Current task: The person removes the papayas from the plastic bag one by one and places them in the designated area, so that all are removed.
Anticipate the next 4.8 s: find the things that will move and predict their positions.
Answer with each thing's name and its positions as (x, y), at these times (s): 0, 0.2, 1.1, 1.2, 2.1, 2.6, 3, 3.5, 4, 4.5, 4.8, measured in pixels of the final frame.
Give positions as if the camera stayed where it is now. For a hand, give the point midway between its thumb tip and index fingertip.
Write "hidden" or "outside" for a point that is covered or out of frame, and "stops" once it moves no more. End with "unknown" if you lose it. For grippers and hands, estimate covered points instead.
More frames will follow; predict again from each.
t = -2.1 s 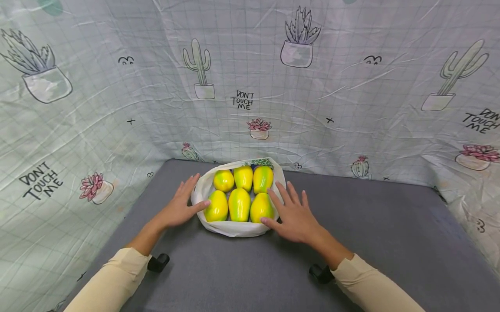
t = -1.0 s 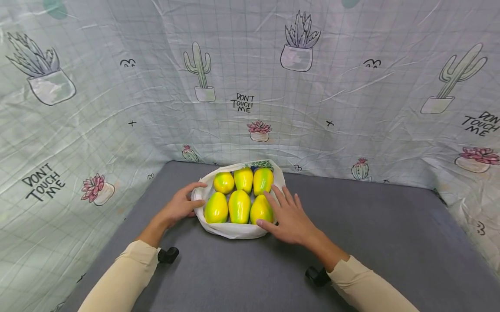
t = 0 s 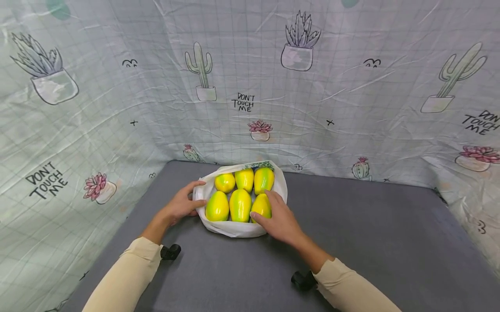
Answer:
yellow-green papaya: (262, 209) (262, 208) (261, 209) (261, 209) (266, 206) (272, 200) (278, 199) (290, 194) (300, 192) (307, 191) (311, 190)
right hand: (256, 203) (257, 203) (257, 206) (257, 206) (264, 202) (269, 198) (276, 195) (286, 192) (297, 190) (305, 188) (309, 187)

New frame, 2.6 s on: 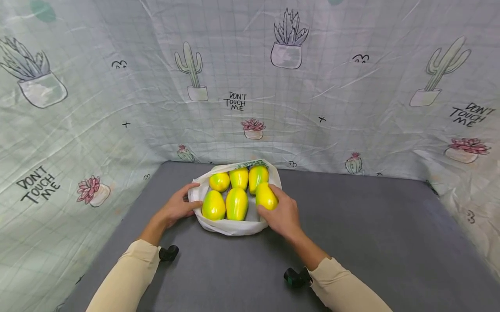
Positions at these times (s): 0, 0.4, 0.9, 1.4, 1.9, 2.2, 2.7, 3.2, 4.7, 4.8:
yellow-green papaya: (266, 198) (272, 196) (283, 191) (293, 189) (301, 188) (304, 187) (314, 184) (322, 183) (346, 182) (347, 182)
right hand: (263, 196) (269, 192) (279, 189) (290, 187) (298, 185) (302, 184) (312, 182) (322, 181) (345, 180) (347, 180)

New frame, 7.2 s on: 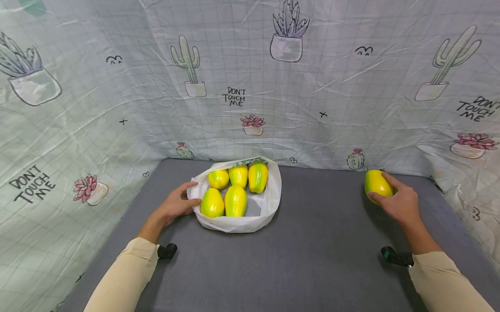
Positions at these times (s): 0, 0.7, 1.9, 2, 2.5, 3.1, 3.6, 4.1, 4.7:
right hand: (378, 182) (379, 184) (383, 188) (384, 188) (389, 183) (386, 179) (376, 179) (363, 179) (353, 180)

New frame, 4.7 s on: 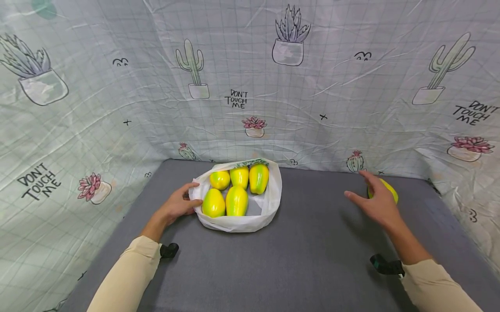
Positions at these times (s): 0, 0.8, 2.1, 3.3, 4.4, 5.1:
right hand: (352, 181) (341, 182) (325, 185) (306, 191) (279, 197) (258, 196)

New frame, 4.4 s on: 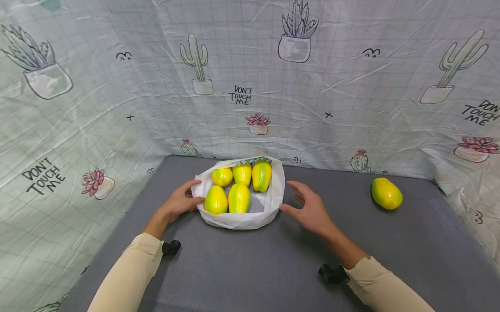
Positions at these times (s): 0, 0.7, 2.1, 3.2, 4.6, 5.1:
yellow-green papaya: (239, 199) (239, 199) (236, 199) (242, 194) (265, 186) (279, 184)
right hand: (283, 195) (261, 194) (231, 194) (238, 190) (260, 181) (276, 177)

